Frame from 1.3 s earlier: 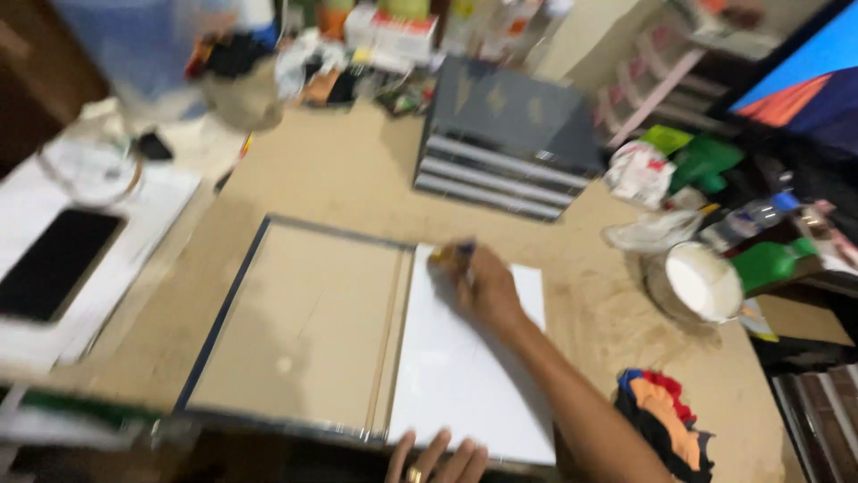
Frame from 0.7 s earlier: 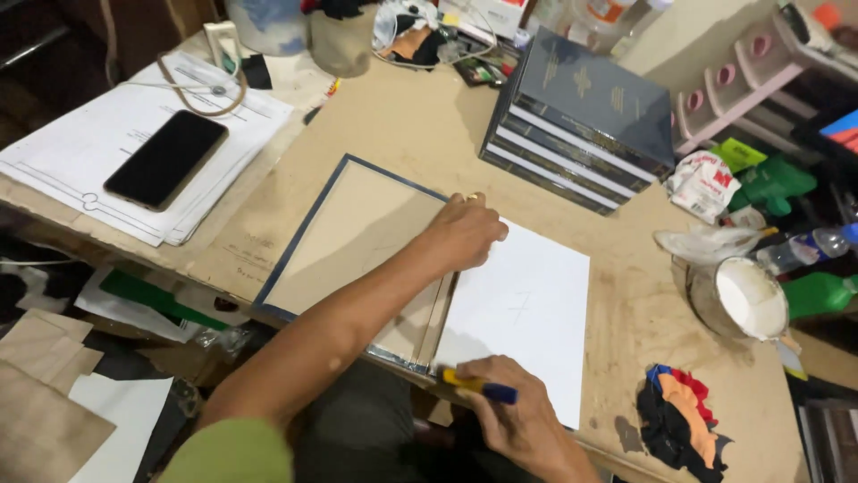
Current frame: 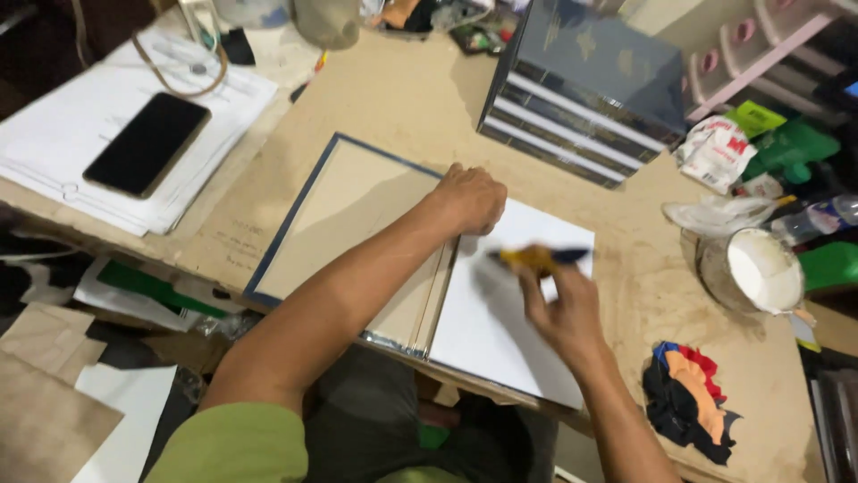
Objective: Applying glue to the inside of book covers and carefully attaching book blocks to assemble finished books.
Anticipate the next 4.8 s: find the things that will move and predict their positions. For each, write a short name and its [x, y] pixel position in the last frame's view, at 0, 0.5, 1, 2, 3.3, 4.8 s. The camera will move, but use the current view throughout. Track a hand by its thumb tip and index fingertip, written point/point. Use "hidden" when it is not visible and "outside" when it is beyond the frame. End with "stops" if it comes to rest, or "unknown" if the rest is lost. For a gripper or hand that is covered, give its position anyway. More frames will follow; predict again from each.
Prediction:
glue brush with yellow and blue handle: [536, 258] [567, 254] [556, 312] [587, 317] [614, 282] [562, 333]
left hand: [492, 208]/[493, 210] [482, 213]/[486, 216] [474, 215]/[484, 221] [486, 215]/[493, 216] [490, 235]/[495, 226] [456, 397]/[470, 352]
right hand: [515, 279]/[517, 264] [525, 271]/[520, 271] [536, 315]/[516, 312] [565, 316]/[541, 318] [600, 284]/[582, 289] [568, 344]/[570, 334]

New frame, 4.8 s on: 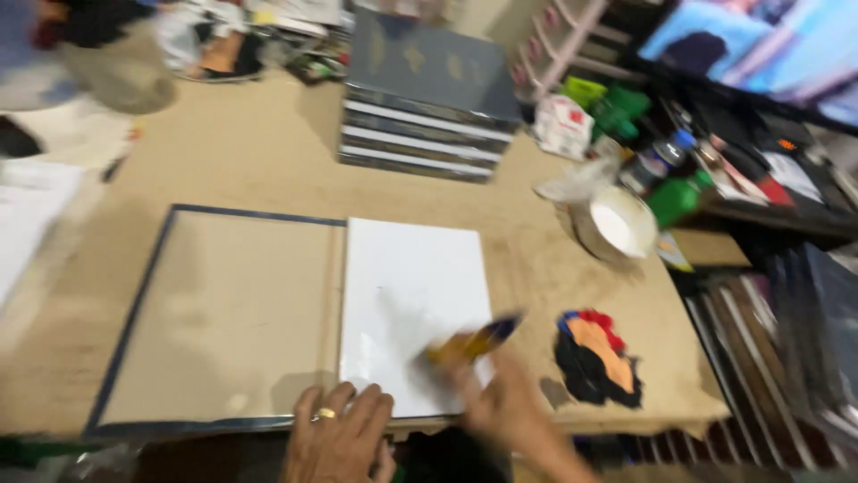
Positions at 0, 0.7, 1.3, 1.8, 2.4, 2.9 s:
glue brush with yellow and blue handle: [469, 343] [443, 218] [528, 235] [506, 198] [440, 314] [373, 329]
left hand: [385, 447]/[387, 395] [383, 443]/[387, 400] [389, 409]/[384, 404] stops
right hand: [476, 353]/[477, 341] [438, 236]/[432, 234] [506, 252]/[505, 253] [491, 215]/[496, 211] [461, 294]/[447, 292] [383, 322]/[379, 330]

